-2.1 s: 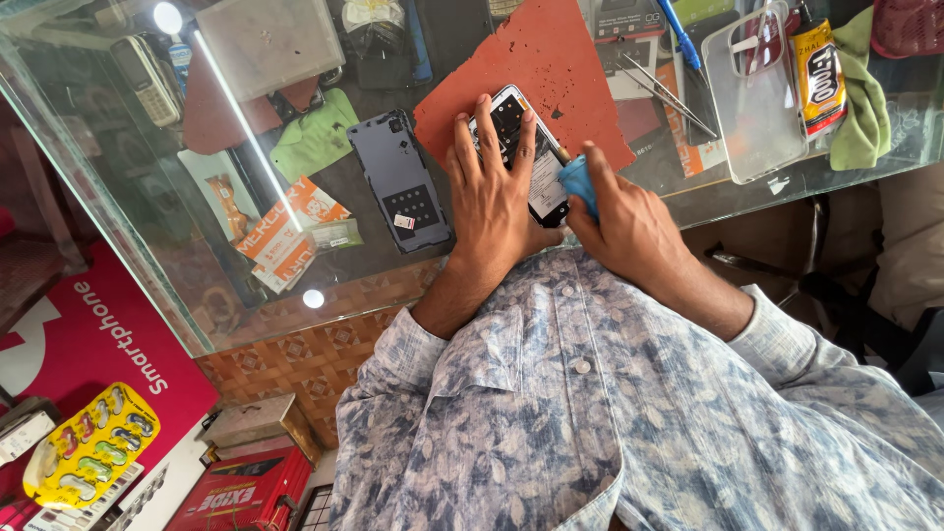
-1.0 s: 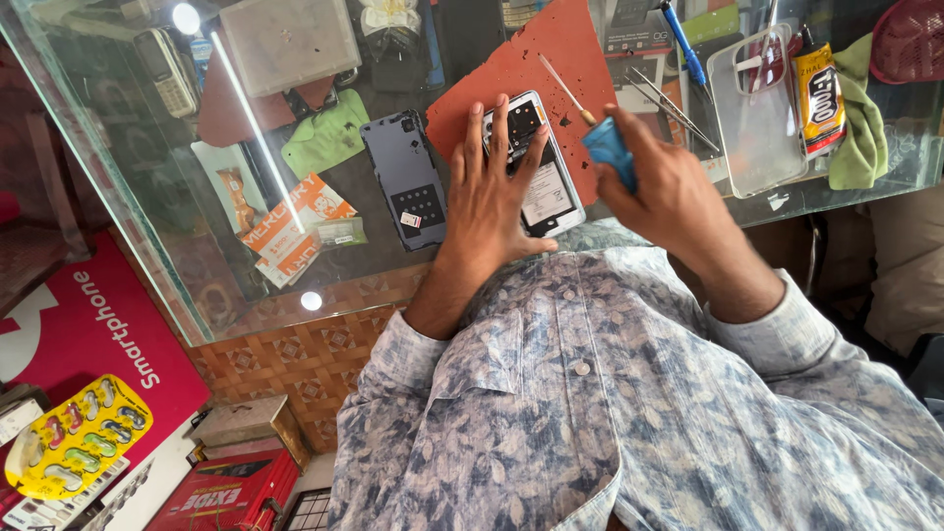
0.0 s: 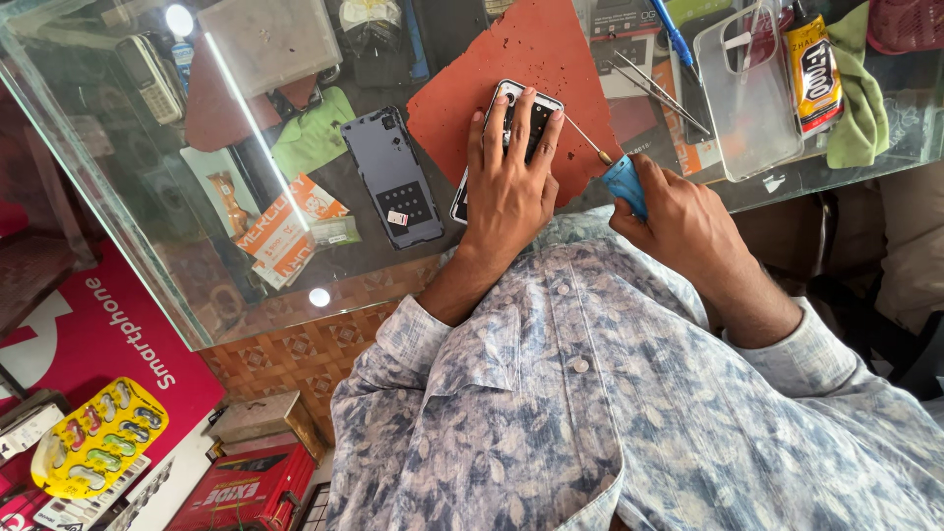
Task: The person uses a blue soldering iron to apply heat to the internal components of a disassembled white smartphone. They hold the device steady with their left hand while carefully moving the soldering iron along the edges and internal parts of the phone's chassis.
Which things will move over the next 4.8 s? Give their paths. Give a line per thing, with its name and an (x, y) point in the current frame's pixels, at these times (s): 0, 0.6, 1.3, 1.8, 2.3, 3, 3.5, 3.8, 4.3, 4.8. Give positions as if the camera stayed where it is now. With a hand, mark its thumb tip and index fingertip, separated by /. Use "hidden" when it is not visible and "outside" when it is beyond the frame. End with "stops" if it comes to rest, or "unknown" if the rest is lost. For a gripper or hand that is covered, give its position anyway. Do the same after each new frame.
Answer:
blue-handled soldering iron: (621, 177) (626, 170) (631, 151) (631, 148) (630, 155) (597, 187) (595, 177) stops
disassembled white smartphone: (507, 155) (507, 159) (507, 161) (507, 162) (504, 159) (479, 153) stops
left hand: (544, 168)/(555, 115) (536, 171)/(558, 114) (536, 176)/(558, 116) (538, 177)/(560, 117) (542, 179)/(562, 116) (527, 173)/(547, 128) (522, 159)/(545, 112) stops
right hand: (618, 208)/(638, 163) (618, 203)/(641, 152) (635, 175)/(641, 108) (634, 173)/(638, 104) (630, 182)/(634, 112) (598, 210)/(599, 137) (592, 203)/(602, 128) (595, 203)/(601, 127) stops

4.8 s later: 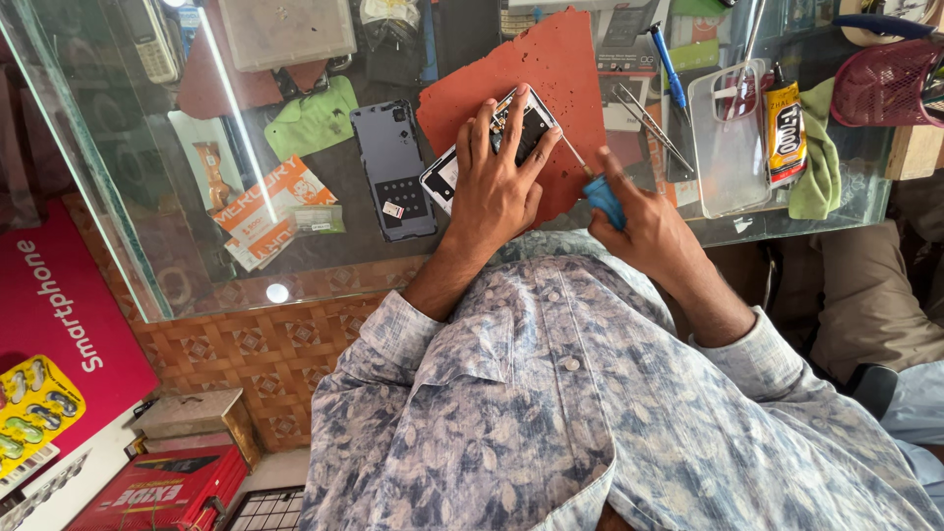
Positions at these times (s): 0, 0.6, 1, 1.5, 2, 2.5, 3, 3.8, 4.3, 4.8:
blue-handled soldering iron: (599, 192) (602, 191) (604, 193) (604, 191) (605, 191) (604, 187) (603, 184) (601, 177) (571, 166) (521, 155)
disassembled white smartphone: (490, 156) (494, 157) (494, 157) (498, 158) (498, 155) (499, 153) (498, 153) (496, 151) (469, 142) (419, 128)
left hand: (529, 177)/(557, 130) (533, 178)/(565, 128) (534, 177)/(568, 130) (539, 181)/(571, 131) (537, 178)/(572, 129) (539, 176)/(573, 122) (538, 176)/(570, 122) (535, 175)/(566, 119) (510, 163)/(540, 107) (461, 150)/(484, 93)
right hand: (598, 216)/(606, 147) (600, 216)/(605, 146) (604, 216)/(611, 146) (604, 216)/(609, 148) (603, 213)/(613, 143) (605, 212)/(612, 140) (605, 208)/(608, 140) (600, 204)/(602, 133) (569, 190)/(575, 122) (522, 179)/(526, 108)

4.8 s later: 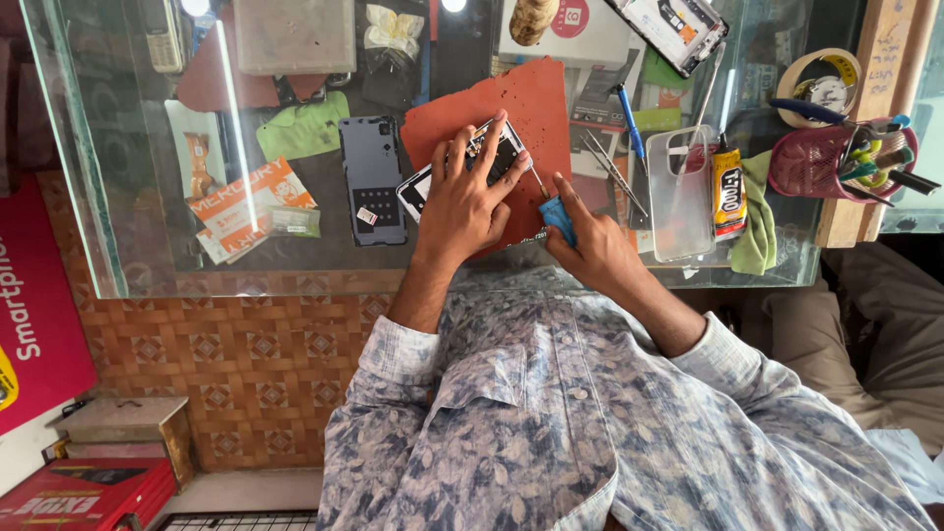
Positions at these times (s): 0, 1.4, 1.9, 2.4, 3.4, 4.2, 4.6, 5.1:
blue-handled soldering iron: (553, 212) (523, 198) (531, 194) (530, 191) (531, 187) (552, 172) (566, 149) (563, 177)
disassembled white smartphone: (465, 178) (437, 162) (446, 159) (441, 156) (442, 150) (444, 144) (441, 144) (434, 146)
left hand: (498, 202)/(529, 156) (472, 188)/(498, 146) (483, 185)/(510, 140) (483, 184)/(507, 136) (482, 178)/(505, 128) (484, 173)/(510, 121) (483, 156)/(511, 121) (468, 167)/(500, 147)
right hand: (552, 234)/(562, 173) (521, 220)/(526, 161) (529, 218)/(538, 156) (523, 212)/(539, 151) (528, 208)/(532, 145) (547, 197)/(552, 133) (570, 174)/(559, 108) (566, 200)/(561, 139)

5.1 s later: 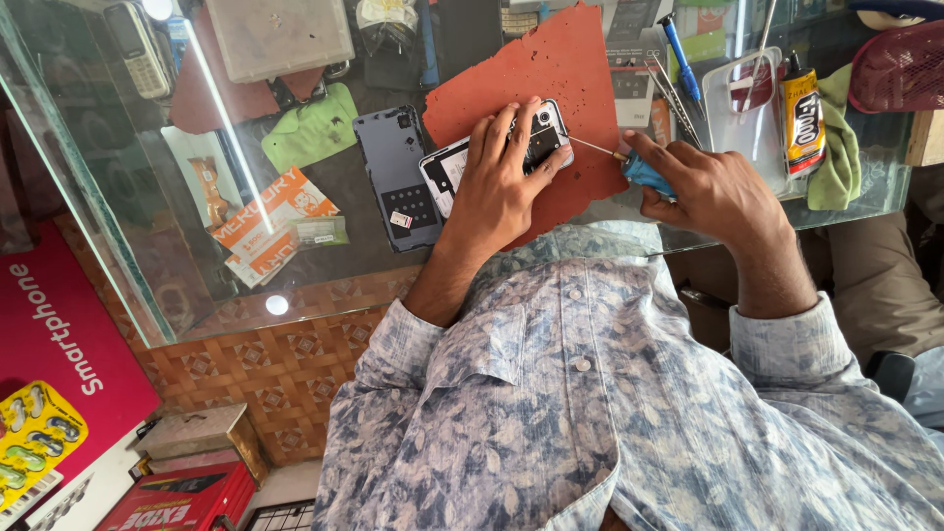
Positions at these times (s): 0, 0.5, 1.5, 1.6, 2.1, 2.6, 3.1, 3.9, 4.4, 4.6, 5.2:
blue-handled soldering iron: (639, 170) (640, 164) (636, 165) (638, 165) (606, 203) (612, 208) (614, 200) (612, 200) (605, 206) (603, 209) (609, 203)
disassembled white smartphone: (496, 161) (498, 162) (494, 163) (494, 163) (501, 172) (517, 177) (516, 175) (512, 175) (505, 183) stops
left hand: (534, 176)/(568, 150) (532, 180)/(570, 151) (542, 176)/(571, 145) (543, 175)/(572, 144) (553, 179)/(569, 145) (570, 181)/(577, 146) (567, 178)/(576, 143) (564, 181)/(571, 143) stops
right hand: (643, 192)/(633, 130) (645, 187)/(631, 127) (641, 186)/(632, 128) (640, 188)/(632, 127) (602, 225)/(619, 159) (608, 230)/(630, 164) (608, 222)/(629, 154) (607, 226)/(624, 157) (600, 227)/(617, 164) (601, 229)/(618, 167) (605, 225)/(620, 155)

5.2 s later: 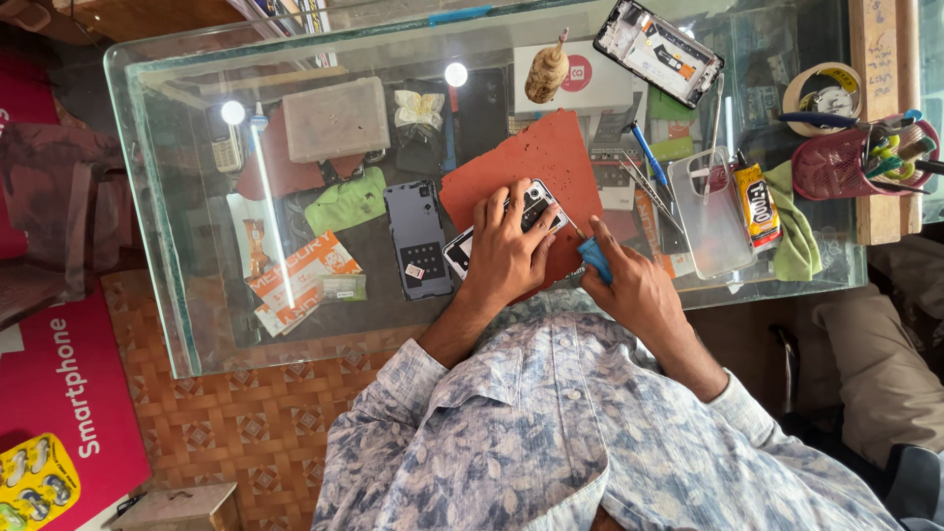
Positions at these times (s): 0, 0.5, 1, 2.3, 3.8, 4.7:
blue-handled soldering iron: (592, 252) (590, 248) (587, 245) (588, 245) (587, 246) (599, 278)
right hand: (589, 271)/(599, 213) (588, 269)/(598, 210) (587, 267)/(594, 209) (586, 266)/(593, 210) (588, 267)/(594, 210) (592, 297)/(586, 257)

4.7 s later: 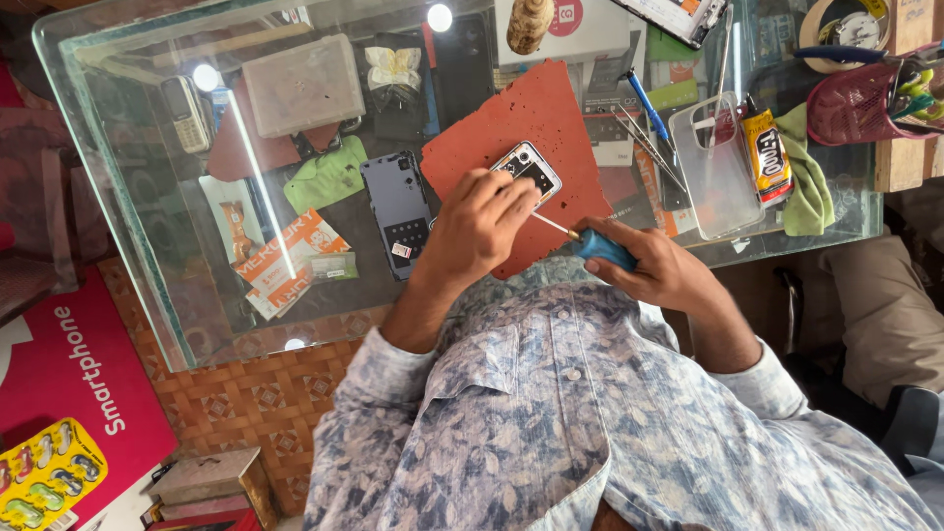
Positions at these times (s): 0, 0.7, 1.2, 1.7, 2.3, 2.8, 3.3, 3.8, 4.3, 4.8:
blue-handled soldering iron: (594, 245) (577, 282) (597, 270) (611, 230) (587, 223) (587, 224) (589, 223) (588, 218) stops
left hand: (525, 212)/(534, 184) (507, 272)/(490, 273) (410, 218)/(419, 212) (513, 184)/(489, 133) (540, 210)/(543, 167) stops
right hand: (587, 266)/(579, 222) (557, 286)/(556, 274) (584, 274)/(582, 264) (597, 247)/(610, 213) (585, 247)/(598, 186) (586, 250)/(597, 192) (587, 249)/(600, 193) (588, 243)/(599, 187) stops

